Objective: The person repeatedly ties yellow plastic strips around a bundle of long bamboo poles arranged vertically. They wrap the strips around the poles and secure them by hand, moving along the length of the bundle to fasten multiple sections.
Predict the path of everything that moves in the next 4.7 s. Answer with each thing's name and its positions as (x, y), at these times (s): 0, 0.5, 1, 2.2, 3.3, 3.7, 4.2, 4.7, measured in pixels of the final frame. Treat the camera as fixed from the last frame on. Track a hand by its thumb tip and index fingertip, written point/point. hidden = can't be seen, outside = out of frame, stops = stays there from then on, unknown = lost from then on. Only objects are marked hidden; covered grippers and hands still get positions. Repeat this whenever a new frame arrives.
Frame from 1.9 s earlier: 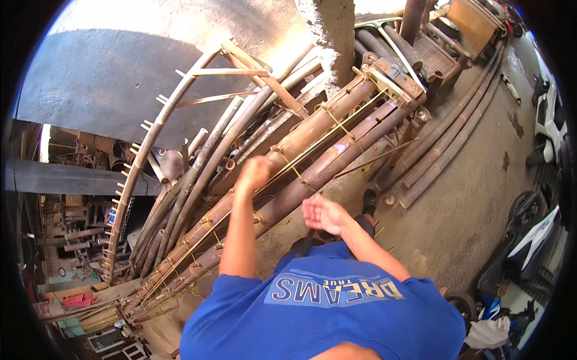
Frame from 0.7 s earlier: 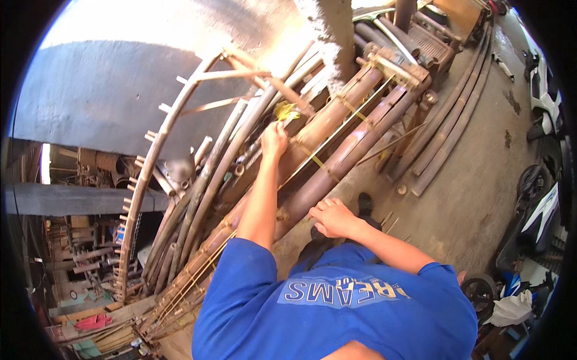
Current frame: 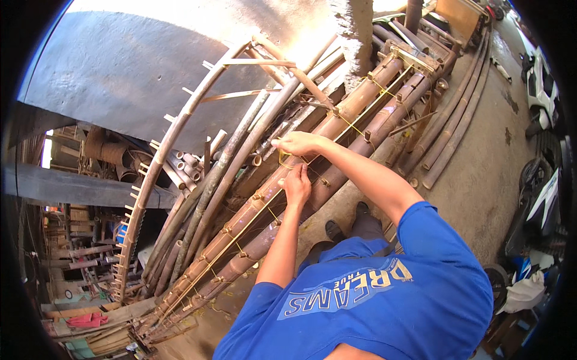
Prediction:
yellow plastic twine: (293, 162) (316, 170) (274, 216) (304, 172) (304, 172) (304, 172) hidden hidden
yellow plastic twine: (272, 212) (272, 212) hidden (219, 238) (269, 221) (270, 216) (265, 212) (265, 212)
yellow plastic twine: hidden hidden hidden hidden hidden hidden (239, 245) (206, 245)
left hand: (304, 167)/(305, 166) (288, 144)/(292, 144) (261, 173)/(256, 170) (268, 204)/(267, 201) (264, 206)/(267, 205) (243, 170)/(246, 169) (238, 235)/(239, 231) (235, 236)/(238, 232)
right hand: (275, 143)/(285, 147) (330, 211)/(340, 216) (324, 212)/(335, 213) (232, 222)/(239, 220) (267, 246)/(278, 244) (301, 240)/(301, 246) (258, 248)/(250, 250) (212, 247)/(225, 253)

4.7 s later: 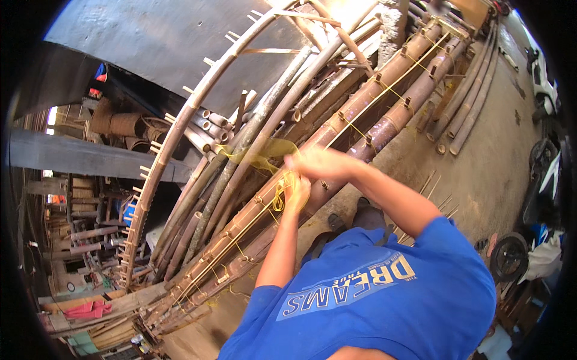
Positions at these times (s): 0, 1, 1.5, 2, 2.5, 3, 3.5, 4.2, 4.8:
yellow plastic twine: (275, 171) (310, 171) (310, 171) (310, 171) (310, 171) (310, 171) (310, 171) hidden hidden
yellow plastic twine: hidden (268, 214) (249, 255) (268, 216) (267, 214) (267, 214) (267, 214) (267, 214) hidden
yellow plastic twine: hidden hidden hidden hidden (267, 252) (193, 262) (241, 246) (239, 241) (239, 241)
yellow plastic twine: hidden hidden hidden hidden hidden hidden hidden (221, 261) (194, 260)
left hand: (306, 166)/(307, 163) (276, 209)/(270, 201) (268, 205)/(270, 202) (256, 170)/(257, 168) (244, 237)/(240, 232) (242, 232)/(238, 224) (235, 235)/(238, 233) (205, 246)/(208, 244) (214, 258)/(218, 253)
right hand: (293, 165)/(306, 177) (270, 216)/(264, 218) (261, 240)/(275, 244) (291, 263)/(296, 258) (250, 252)/(245, 249) (193, 260)/(206, 249) (246, 280)/(258, 279) (233, 288)/(231, 286) (188, 262)/(198, 261)

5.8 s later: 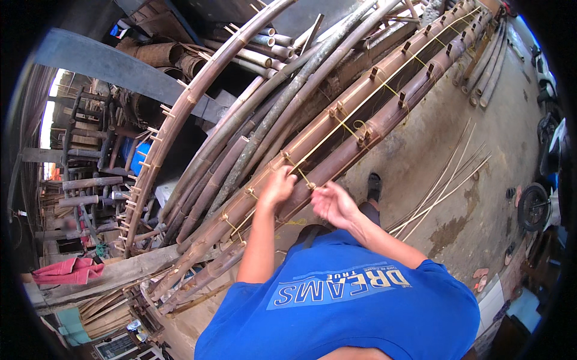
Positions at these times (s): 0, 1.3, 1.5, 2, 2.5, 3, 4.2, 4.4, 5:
yellow plastic twine: (300, 173) (264, 166) (255, 172) (302, 185) (296, 172) (296, 173) (296, 173) (296, 173) hidden
yellow plastic twine: hidden (261, 202) (261, 202) (261, 202) (252, 204) (245, 207) (266, 199) stops
yellow plastic twine: hidden (235, 232) (235, 232) (235, 232) (235, 232) (235, 232) (239, 227) (240, 227) (206, 221)
left hand: (292, 169)/(288, 166) (296, 161)/(299, 159) (293, 161)/(296, 161) (290, 162)/(295, 163) (273, 127)/(274, 128) (269, 202)/(262, 196) (223, 191)/(222, 186) (236, 225)/(236, 221) (240, 225)/(242, 222)
right hand: (328, 185)/(320, 190) (300, 136)/(304, 139) (277, 133)/(285, 132) (315, 219)/(326, 218) (310, 221)/(316, 219) (253, 210)/(254, 214) (334, 236)/(326, 238) (271, 237)/(263, 244) (205, 224)/(218, 230)

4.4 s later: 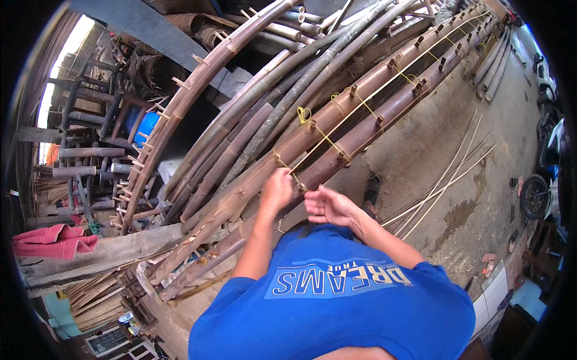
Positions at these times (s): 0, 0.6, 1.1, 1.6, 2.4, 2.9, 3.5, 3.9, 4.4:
long thin bamboo strip: (453, 175) (453, 175) (453, 175) (453, 175) (449, 182) (491, 161) (530, 84) (444, 59) (425, 48)
yellow plastic twine: (290, 173) (254, 160) (288, 173) hidden hidden hidden hidden hidden hidden
left hand: (285, 172)/(283, 168) (289, 172)/(289, 171) (260, 124)/(261, 124) (392, 123)/(389, 118) (434, 220)/(433, 210) (428, 218)/(423, 211) (480, 130)/(475, 118) (419, 98)/(412, 105) (395, 66)/(385, 68)
right hand: (325, 185)/(315, 195) (258, 159)/(269, 171) (301, 219)/(311, 219) (401, 186)/(396, 186) (426, 207)/(428, 208) (473, 197)/(471, 199) unknown

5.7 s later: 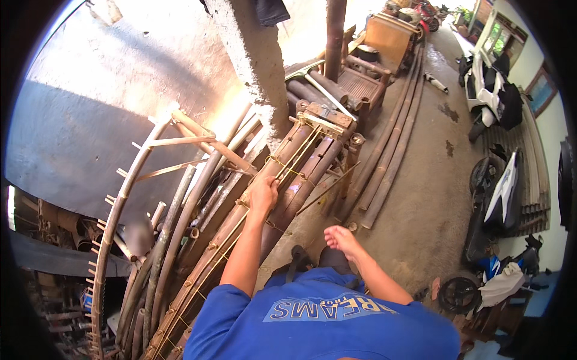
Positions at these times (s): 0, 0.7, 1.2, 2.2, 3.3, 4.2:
long thin bamboo strip: (243, 225) (210, 281) stops
yellow plastic twine: (293, 171) (259, 217) (276, 178) hidden hidden hidden
left hand: (277, 181)/(275, 181) (286, 173)/(284, 172) (272, 154)/(275, 156) (315, 138)/(316, 137) (312, 143)/(309, 142) (278, 117)/(276, 120)
right hand: (330, 231)/(325, 233) (256, 168)/(263, 166) (306, 200)/(317, 205) (341, 158)/(341, 163) (283, 138)/(283, 135) (344, 153)/(349, 160)

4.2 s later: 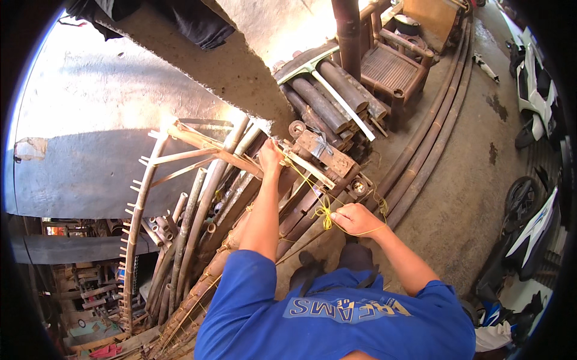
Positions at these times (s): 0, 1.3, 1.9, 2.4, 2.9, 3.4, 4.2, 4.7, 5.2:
yellow plastic twine: hidden (201, 265) (241, 262) (243, 255) stops
yellow plastic twine: hidden hidden hidden hidden (217, 289) (194, 289) (216, 286) stops
yellow plastic twine: hidden hidden hidden hidden hidden (201, 303) (185, 299) (176, 296) (205, 304)
left hand: (274, 143)/(274, 144) (246, 249)/(245, 244) (225, 244)/(233, 242) (219, 228)/(223, 224) (203, 263)/(201, 257) (218, 273)/(221, 268) (201, 254)/(203, 249) (203, 292)/(202, 284) (194, 290)/(197, 288)
right hand: (336, 215)/(343, 221) (201, 269)/(204, 265) (247, 291)/(259, 290) (247, 285)/(256, 286) (243, 306)/(243, 304) (193, 271)/(199, 264) (227, 323)/(224, 316) (180, 299)/(185, 293) (212, 325)/(221, 325)

